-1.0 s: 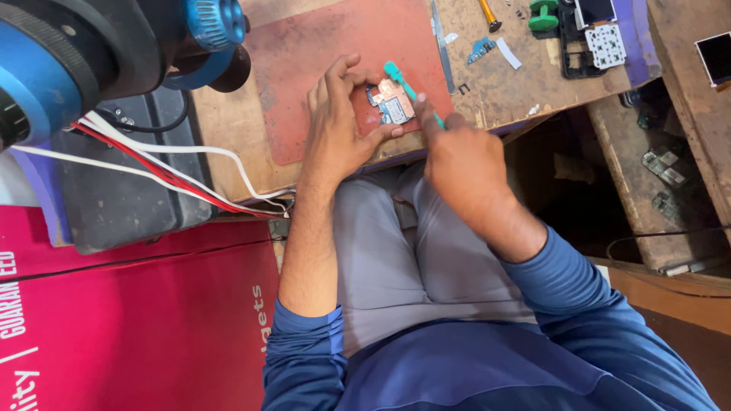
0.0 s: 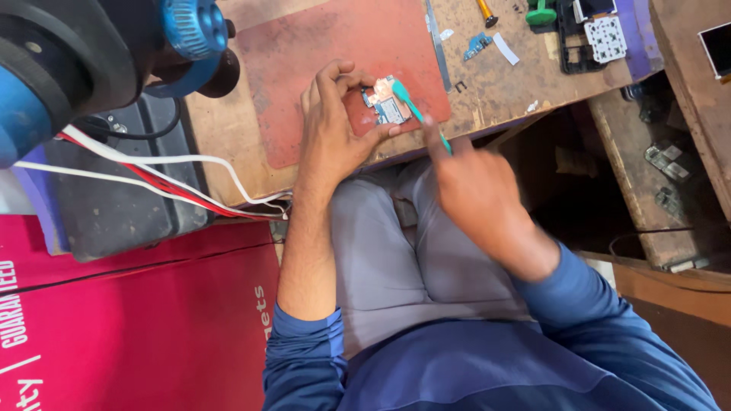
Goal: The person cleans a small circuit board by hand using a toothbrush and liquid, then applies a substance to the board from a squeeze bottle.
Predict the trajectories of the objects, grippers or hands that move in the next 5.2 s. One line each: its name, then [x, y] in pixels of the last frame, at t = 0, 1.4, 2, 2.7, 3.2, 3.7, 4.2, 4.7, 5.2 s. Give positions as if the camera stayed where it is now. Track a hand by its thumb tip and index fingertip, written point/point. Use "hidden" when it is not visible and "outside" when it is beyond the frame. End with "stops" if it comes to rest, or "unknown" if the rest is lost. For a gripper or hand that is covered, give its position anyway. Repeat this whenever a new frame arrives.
green toothbrush: [429, 126] [418, 147] [408, 152] [441, 149] [421, 131] [433, 136] [454, 123] [424, 95] [423, 123]
left hand: [402, 130]/[348, 64] [367, 126]/[385, 89] [369, 129]/[383, 89] [375, 126]/[376, 69] [374, 124]/[361, 65] [378, 126]/[362, 65] [382, 106]/[364, 90] [356, 88]/[350, 92] [360, 130]/[357, 97]
right hand: [450, 171]/[429, 117] [443, 188]/[419, 139] [431, 190]/[403, 142] [458, 186]/[438, 136] [452, 176]/[428, 124] [458, 180]/[438, 133] [470, 165]/[460, 124] [440, 134]/[428, 96] [438, 168]/[419, 119]

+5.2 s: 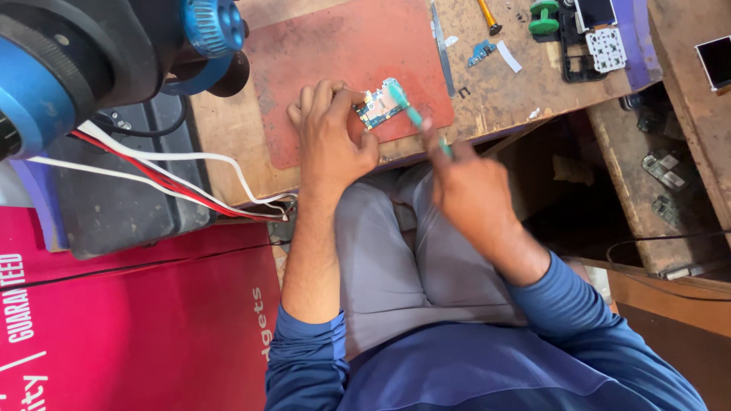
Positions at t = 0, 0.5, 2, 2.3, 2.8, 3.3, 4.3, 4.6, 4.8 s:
green toothbrush: [426, 128] [401, 134] [431, 147] [404, 162] [436, 122] [411, 130] [496, 43] [480, 52] [480, 52]
left hand: [364, 133]/[362, 101] [365, 133]/[343, 73] [362, 135]/[343, 74] [360, 136]/[345, 77] [377, 123]/[343, 74] [380, 124]/[341, 72] [369, 111]/[346, 77] [384, 185]/[390, 202] outside
right hand: [440, 173]/[423, 124] [422, 172]/[395, 127] [442, 193]/[426, 148] [429, 195]/[407, 153] [446, 159]/[433, 111] [435, 160]/[411, 113] [491, 87]/[501, 37] [506, 113]/[521, 82] [501, 127]/[521, 97]

